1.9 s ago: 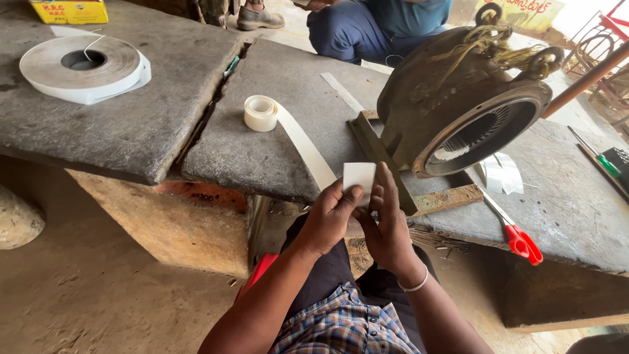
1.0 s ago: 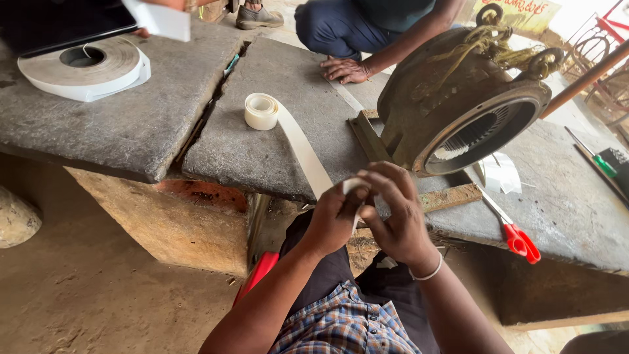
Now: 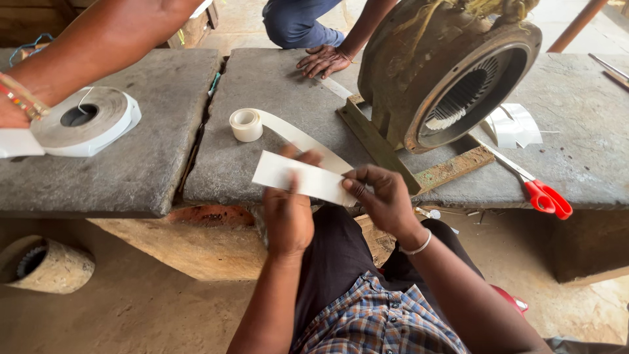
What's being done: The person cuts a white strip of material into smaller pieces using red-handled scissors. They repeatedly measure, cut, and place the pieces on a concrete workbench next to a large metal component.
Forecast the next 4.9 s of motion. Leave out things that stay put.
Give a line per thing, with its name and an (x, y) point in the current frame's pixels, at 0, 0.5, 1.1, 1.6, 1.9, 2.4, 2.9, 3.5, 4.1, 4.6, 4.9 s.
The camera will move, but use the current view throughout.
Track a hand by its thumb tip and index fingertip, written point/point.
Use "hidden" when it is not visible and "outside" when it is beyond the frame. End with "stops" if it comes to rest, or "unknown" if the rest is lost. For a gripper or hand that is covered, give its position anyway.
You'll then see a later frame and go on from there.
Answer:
red-handled scissors: (532, 183) (532, 183) (517, 183) (540, 186) (348, 258) (314, 235) (314, 235) (315, 228) (370, 176) (361, 174) (361, 174)
small roll of white strip: (247, 125) (252, 123) (248, 122) (234, 133) (228, 134) (232, 133) (231, 133) (236, 134) (247, 122) stops
flat white strip piece: (304, 179) (305, 185) (260, 183) (255, 203) (253, 202) (258, 204) (259, 206) (262, 208) (296, 196) (314, 214) (311, 202)
cut white strip piece: hidden hidden hidden hidden hidden hidden hidden hidden (293, 204) (336, 192) (571, 117)
left hand: (292, 179)/(296, 156) (342, 187)/(338, 171) (304, 176)/(293, 161) (288, 192)/(277, 178) (282, 189)/(272, 177) (285, 190)/(274, 179) (286, 192)/(276, 181) (292, 195)/(282, 183) (321, 200)/(315, 194) (343, 216)/(337, 206) (339, 212)/(327, 195)
right hand: (345, 184)/(342, 182) (350, 182)/(349, 174) (531, 194)/(536, 190) (511, 220)/(503, 211) (370, 272)/(358, 279) (323, 254)/(318, 256) (322, 254)/(318, 255) (323, 247)/(318, 249) (369, 191)/(378, 184) (390, 212)/(386, 196) (553, 142)/(569, 132)

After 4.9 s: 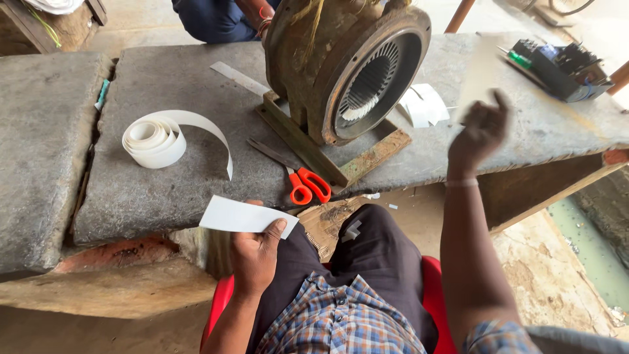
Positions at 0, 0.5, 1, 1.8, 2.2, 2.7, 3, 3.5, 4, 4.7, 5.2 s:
red-handled scissors: (294, 173) (294, 173) (294, 173) (294, 173) (294, 173) (294, 173) (294, 173) (294, 173) (294, 173) (295, 177) (335, 220)
small roll of white strip: (155, 142) (155, 142) (126, 158) (140, 178) (155, 180) (158, 174) (148, 179) (148, 182) (155, 175) (166, 168) (169, 174)
flat white strip piece: (248, 217) (87, 204) (54, 221) (351, 254) (324, 225) (300, 234) (302, 236) (293, 239) (238, 215) (182, 223) (186, 228)
left hand: (280, 221)/(265, 205) (141, 210)/(126, 200) (85, 234)/(89, 217) (334, 284)/(325, 260) (327, 239)/(318, 232) (303, 212)/(317, 201) (315, 217)/(323, 209) (297, 212)/(309, 206) (228, 212)/(234, 190) (215, 205)/(206, 190) (218, 206)/(209, 194)
right hand: (469, 109)/(480, 98) (284, 173)/(258, 156) (245, 253)/(227, 251) (382, 229)/(372, 225) (339, 231)/(334, 214) (313, 244)/(335, 198) (309, 222)/(307, 195) (300, 227)/(297, 204) (283, 218)/(279, 213) (305, 187)/(316, 185) (348, 241)/(340, 233)

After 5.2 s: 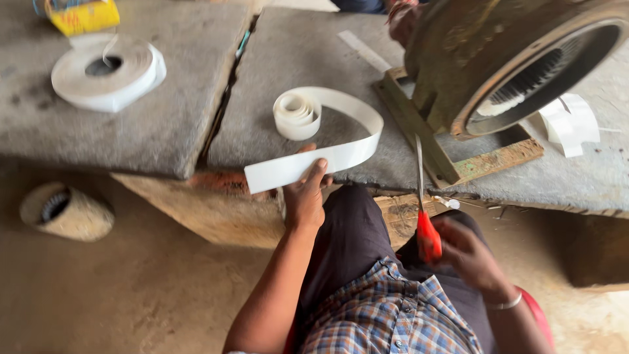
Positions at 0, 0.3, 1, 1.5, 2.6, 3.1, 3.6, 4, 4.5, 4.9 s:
red-handled scissors: (423, 214) (372, 240) (340, 215) (341, 214) (421, 200) stops
small roll of white strip: (298, 115) (296, 118) (293, 116) (294, 116) (311, 107) (311, 107) (311, 107) (300, 112) (286, 116) (303, 116)
flat white strip piece: (287, 170) (295, 171) (295, 174) (294, 173) (364, 199) (298, 145) (270, 128) (249, 123) (421, 158) (438, 158)
cut white strip piece: hidden hidden hidden hidden (518, 200) outside (585, 140) outside stops
left hand: (323, 161)/(314, 147) (328, 164)/(321, 151) (325, 165)/(316, 151) (326, 165)/(318, 152) (392, 201)/(391, 192) (351, 159)/(350, 150) (320, 147)/(320, 132) (277, 141)/(285, 132) (385, 190)/(381, 164) (420, 188)/(414, 173)
right hand: (429, 240)/(420, 230) (399, 259)/(374, 257) (361, 238)/(344, 228) (359, 239)/(347, 233) (425, 209)/(412, 191) outside (537, 156)/(536, 148) (368, 136)/(355, 132) (413, 171)/(408, 157) (438, 180)/(432, 160)

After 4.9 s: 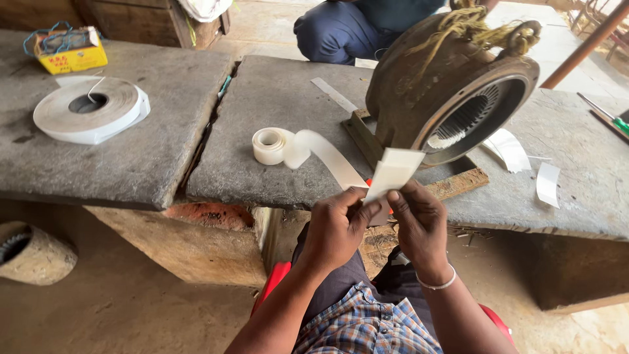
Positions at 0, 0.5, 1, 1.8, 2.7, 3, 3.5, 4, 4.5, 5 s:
red-handled scissors: (372, 185) (372, 185) (372, 185) (372, 185) (372, 185) (368, 180) (363, 175) (360, 183) (298, 235) (291, 222)
flat white strip piece: (390, 177) (340, 190) (343, 208) (341, 216) (280, 184) (287, 172) (251, 187) (226, 189) (239, 190) (239, 190)
left hand: (377, 203)/(371, 191) (350, 187)/(364, 183) (350, 194)/(360, 190) (348, 196)/(365, 198) (247, 174)/(260, 162) (304, 178)/(297, 152) (291, 180)/(283, 164) (261, 177)/(251, 164) (270, 180)/(261, 167) (270, 180)/(260, 167)
right hand: (393, 196)/(387, 180) (367, 205)/(392, 173) (340, 202)/(340, 170) (364, 194)/(347, 180) (326, 186)/(323, 180) (331, 173)/(329, 170) (358, 183)/(364, 174) (371, 199)/(373, 194) (318, 257)/(308, 262) (302, 242)/(295, 245)

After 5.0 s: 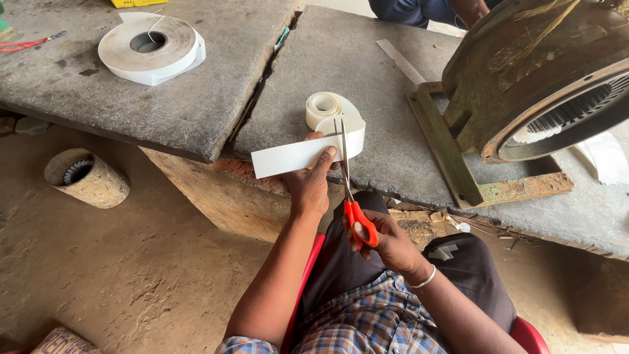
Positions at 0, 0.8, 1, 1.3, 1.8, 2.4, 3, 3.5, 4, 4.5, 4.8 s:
red-handled scissors: (351, 203) (355, 196) (371, 196) (436, 168) stops
flat white strip piece: (296, 156) (303, 160) (300, 158) (317, 147) (416, 186) (318, 145) (288, 112) (410, 145) (410, 167) (399, 174) (405, 185)
cut white strip piece: hidden hidden hidden (310, 157) (457, 197) (627, 184) (622, 182) stops
left hand: (332, 150)/(321, 134) (339, 154)/(329, 139) (335, 152)/(324, 137) (352, 144)/(347, 131) (448, 194)/(452, 185) (370, 151)/(368, 138) (323, 142)/(331, 130) (398, 165)/(387, 145) (415, 159)/(425, 137) (405, 160)/(422, 153) (421, 172)/(434, 174)
right hand: (356, 225)/(345, 224) (357, 219)/(348, 218) (374, 224)/(367, 213) (446, 190)/(451, 179) (492, 228)/(487, 204) outside (364, 173)/(376, 137) (423, 165)/(413, 159) (423, 193)/(457, 157) (439, 189)/(456, 164) (419, 173)/(427, 142)

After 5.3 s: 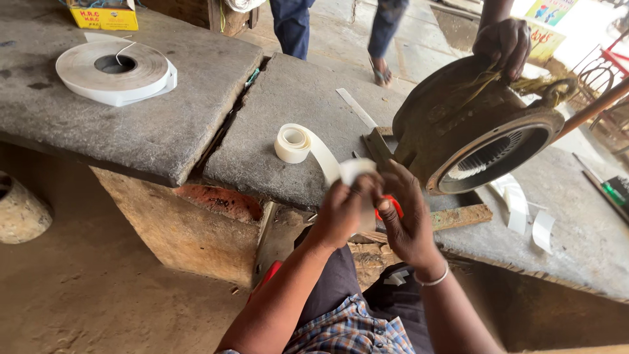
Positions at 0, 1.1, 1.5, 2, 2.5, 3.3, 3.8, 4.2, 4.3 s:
red-handled scissors: (385, 200) (385, 200) (384, 195) (380, 227) (339, 242) (333, 222) (336, 212) (371, 212) (388, 198)
small roll of white strip: (293, 143) (312, 141) (303, 141) (292, 141) (298, 146) (295, 145) (293, 146) (299, 142) (299, 142)
flat white strip piece: (360, 190) (332, 178) (294, 167) (276, 167) (278, 176) (285, 176) (292, 178) (284, 172) (283, 170)
left hand: (364, 178)/(375, 184) (371, 190)/(372, 176) (331, 169)/(323, 154) (313, 167)/(305, 152) (312, 170)/(304, 155) (318, 172)/(311, 158) (325, 175)/(320, 163) (318, 166)/(311, 151) (318, 165)/(313, 152)
right hand: (377, 201)/(381, 174) (378, 188)/(377, 182) (384, 208)/(394, 214) (383, 252)/(373, 245) (352, 258)/(337, 269) (338, 237)/(330, 243) (341, 230)/(333, 239) (371, 236)/(359, 231) (389, 224)/(381, 215)

